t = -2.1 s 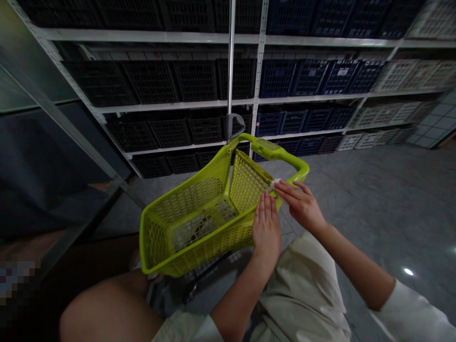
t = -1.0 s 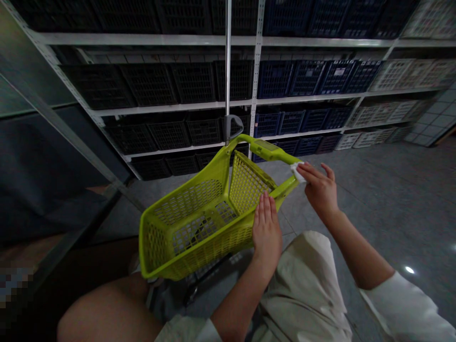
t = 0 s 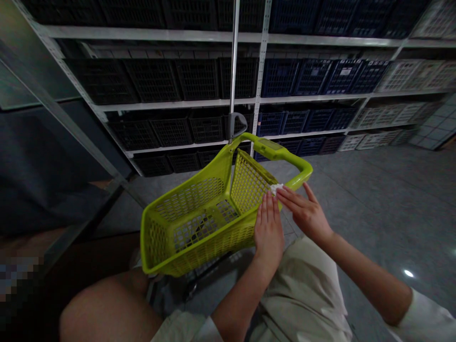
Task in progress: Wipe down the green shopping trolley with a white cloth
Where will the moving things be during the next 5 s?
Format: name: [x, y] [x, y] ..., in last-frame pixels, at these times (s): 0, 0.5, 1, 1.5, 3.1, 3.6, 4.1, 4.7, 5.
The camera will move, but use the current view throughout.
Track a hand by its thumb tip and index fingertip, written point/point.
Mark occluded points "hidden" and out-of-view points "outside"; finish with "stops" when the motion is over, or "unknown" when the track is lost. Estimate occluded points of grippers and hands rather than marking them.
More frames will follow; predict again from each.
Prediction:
green shopping trolley: [219, 210] [219, 211] [218, 212] [218, 212] [238, 180] [247, 179] [254, 183] [242, 182] [237, 180]
white cloth: [276, 189] [302, 175] [299, 176] [275, 188] [255, 193] [225, 195] [227, 205] [244, 195] [241, 195]
left hand: [276, 219]/[273, 196] [276, 219]/[273, 197] [276, 219]/[273, 197] [276, 219]/[274, 197] [229, 170]/[229, 170] unknown
right hand: [297, 199]/[278, 190] [313, 186]/[295, 174] [309, 189]/[291, 175] [295, 199]/[276, 190] [261, 199]/[248, 191] [228, 202]/[220, 193] [235, 213]/[221, 203] [262, 208]/[250, 192] [258, 206]/[244, 188]

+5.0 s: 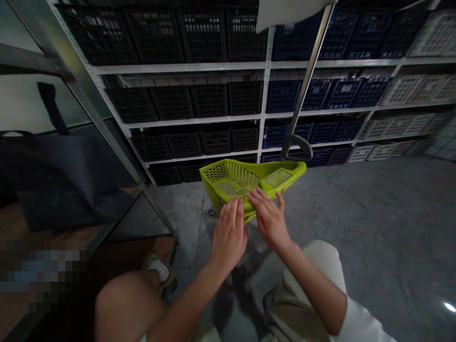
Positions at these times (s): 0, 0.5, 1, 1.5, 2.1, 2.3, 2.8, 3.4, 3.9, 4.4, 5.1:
white cloth: [247, 198] [242, 198] [245, 214] [254, 207] [258, 199] [248, 207] [252, 200] [251, 203] [239, 199] [253, 196] [259, 197]
right hand: [262, 208]/[250, 192] [253, 216]/[241, 197] [250, 215]/[238, 198] [262, 210]/[251, 194] [264, 207]/[249, 193] [263, 209]/[249, 192] [264, 209]/[250, 193] [264, 213]/[250, 192] [258, 214]/[242, 196] [263, 209]/[247, 192] [265, 208]/[250, 188]

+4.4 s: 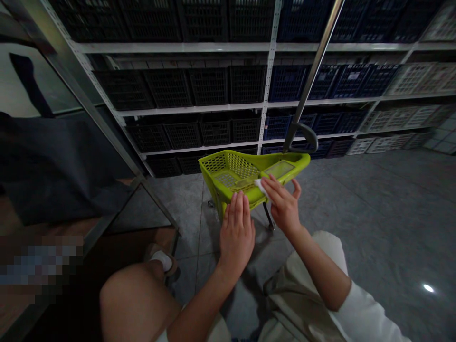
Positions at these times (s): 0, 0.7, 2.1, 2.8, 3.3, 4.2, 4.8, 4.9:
white cloth: [261, 188] [268, 189] [258, 206] [266, 197] [257, 205] [277, 188] [261, 199] [276, 186]
right hand: [272, 202]/[257, 183] [274, 201]/[259, 180] [271, 205]/[260, 187] [275, 204]/[265, 184] [270, 208]/[259, 190] [278, 203]/[269, 181] [271, 206]/[259, 188] [278, 201]/[268, 181]

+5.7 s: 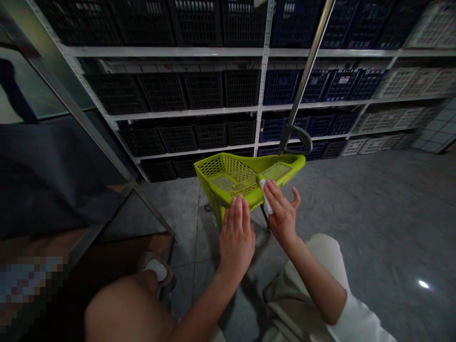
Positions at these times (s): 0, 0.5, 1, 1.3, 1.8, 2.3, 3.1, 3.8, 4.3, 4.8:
white cloth: [266, 198] [275, 192] [257, 206] [253, 215] [256, 209] [263, 203] [269, 196] [251, 217] [250, 214] [261, 198]
right hand: [273, 208]/[263, 186] [280, 206]/[270, 183] [269, 209]/[257, 190] [264, 215]/[253, 193] [265, 212]/[255, 189] [271, 210]/[262, 187] [274, 207]/[264, 186] [261, 216]/[248, 193] [260, 215]/[246, 194] [269, 208]/[257, 186]

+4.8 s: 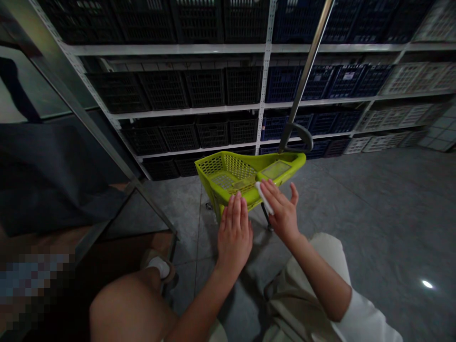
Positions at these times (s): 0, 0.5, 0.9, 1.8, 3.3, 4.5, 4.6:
white cloth: [264, 198] [275, 189] [278, 187] [267, 196] [255, 206] [257, 209] [253, 217]
right hand: [272, 208]/[260, 185] [277, 204]/[266, 179] [281, 205]/[270, 177] [274, 208]/[264, 183] [264, 213]/[253, 190] [270, 214]/[257, 189] [265, 219]/[250, 197]

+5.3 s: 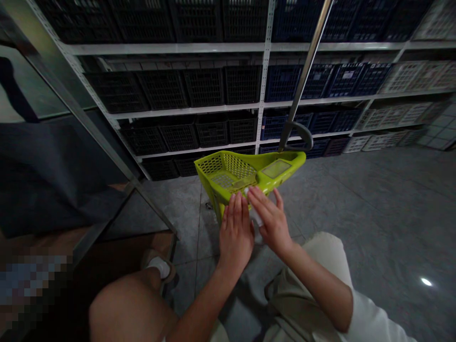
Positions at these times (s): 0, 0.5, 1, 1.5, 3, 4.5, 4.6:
white cloth: [253, 209] [255, 209] [273, 190] [267, 196] [250, 212] [259, 195] [241, 214]
left hand: [247, 220]/[245, 196] [247, 219]/[245, 196] [247, 219]/[244, 196] [247, 220]/[244, 196] [247, 219]/[244, 196] [236, 219]/[235, 192] [236, 218]/[235, 192]
right hand: [268, 212]/[253, 187] [268, 212]/[251, 190] [278, 208]/[264, 182] [275, 209]/[263, 183] [268, 213]/[253, 191] [267, 208]/[256, 182] [258, 212]/[245, 189]

